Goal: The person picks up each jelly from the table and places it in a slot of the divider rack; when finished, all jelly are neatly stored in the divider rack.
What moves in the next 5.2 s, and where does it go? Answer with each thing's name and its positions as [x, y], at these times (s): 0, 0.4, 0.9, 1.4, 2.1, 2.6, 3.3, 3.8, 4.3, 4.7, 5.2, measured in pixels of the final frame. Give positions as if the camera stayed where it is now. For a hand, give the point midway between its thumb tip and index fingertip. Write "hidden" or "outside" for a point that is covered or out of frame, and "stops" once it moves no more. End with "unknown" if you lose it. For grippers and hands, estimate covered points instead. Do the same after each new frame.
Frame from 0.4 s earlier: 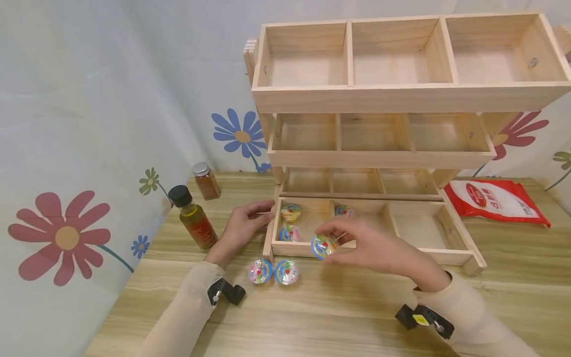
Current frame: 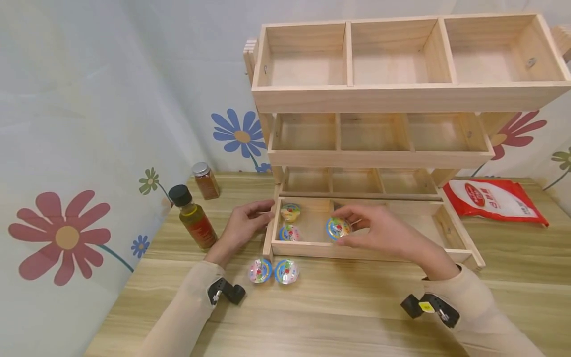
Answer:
yellow jelly cup: [338, 228] [345, 221] [349, 222] [348, 228] [346, 233] stops
right hand: [328, 230] [334, 223] [338, 222] [337, 227] [338, 230] [337, 231] [341, 227] [339, 225] [324, 241] [310, 248] [292, 252]

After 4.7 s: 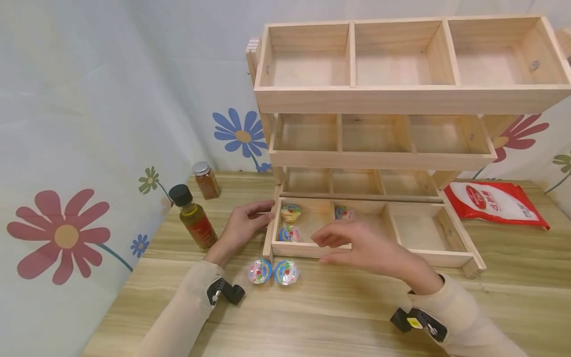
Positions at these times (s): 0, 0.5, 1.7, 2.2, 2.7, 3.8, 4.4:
pale jelly cup with blue lid: [286, 273] [286, 273] [286, 273] [287, 273] [288, 273] [310, 250] [349, 229]
right hand: [311, 249] [292, 253] [281, 267] [279, 272] [279, 273] [301, 251] [339, 229]

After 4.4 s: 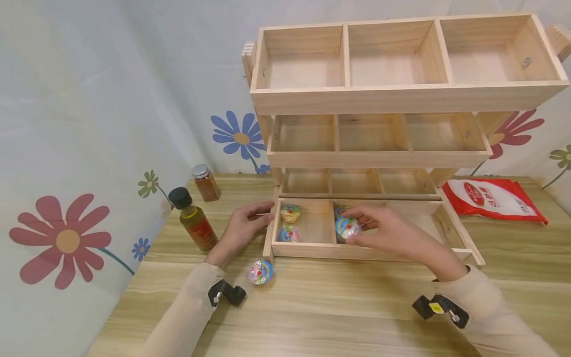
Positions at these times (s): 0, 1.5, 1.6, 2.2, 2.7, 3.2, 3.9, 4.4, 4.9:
pale jelly cup with blue lid: [348, 228] [396, 206] [398, 206] [401, 210] [402, 211] stops
right hand: [338, 228] [386, 205] [388, 205] [391, 208] [392, 211] [391, 214] [392, 215] [394, 213] [377, 218]

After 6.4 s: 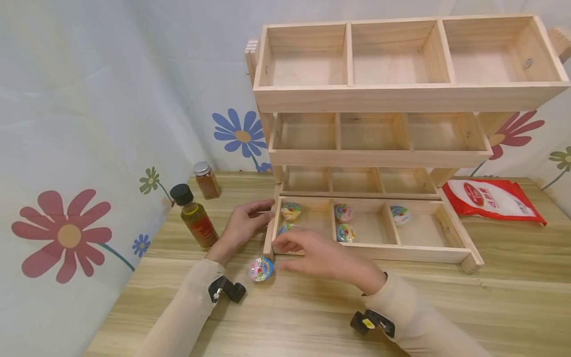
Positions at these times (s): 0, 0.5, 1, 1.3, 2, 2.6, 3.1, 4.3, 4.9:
pink jelly cup: [261, 269] [261, 269] [260, 271] [260, 271] [259, 273] [261, 273] [270, 271] [339, 232] [380, 217]
right hand: [272, 255] [262, 262] [258, 266] [258, 270] [257, 271] [256, 272] [263, 271] [331, 232] [370, 218]

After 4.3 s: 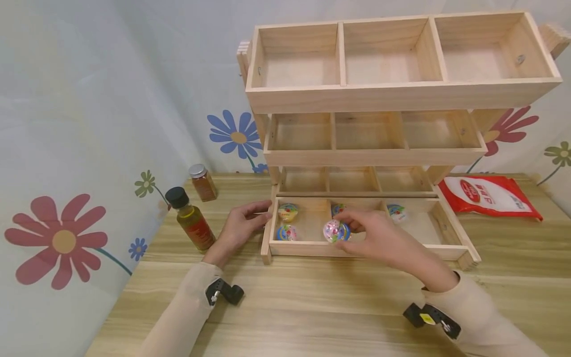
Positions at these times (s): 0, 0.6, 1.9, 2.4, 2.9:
pink jelly cup: [336, 232] [377, 216] [409, 227] [407, 231] [406, 234]
right hand: [328, 232] [367, 217] [399, 227] [398, 230] [397, 232]

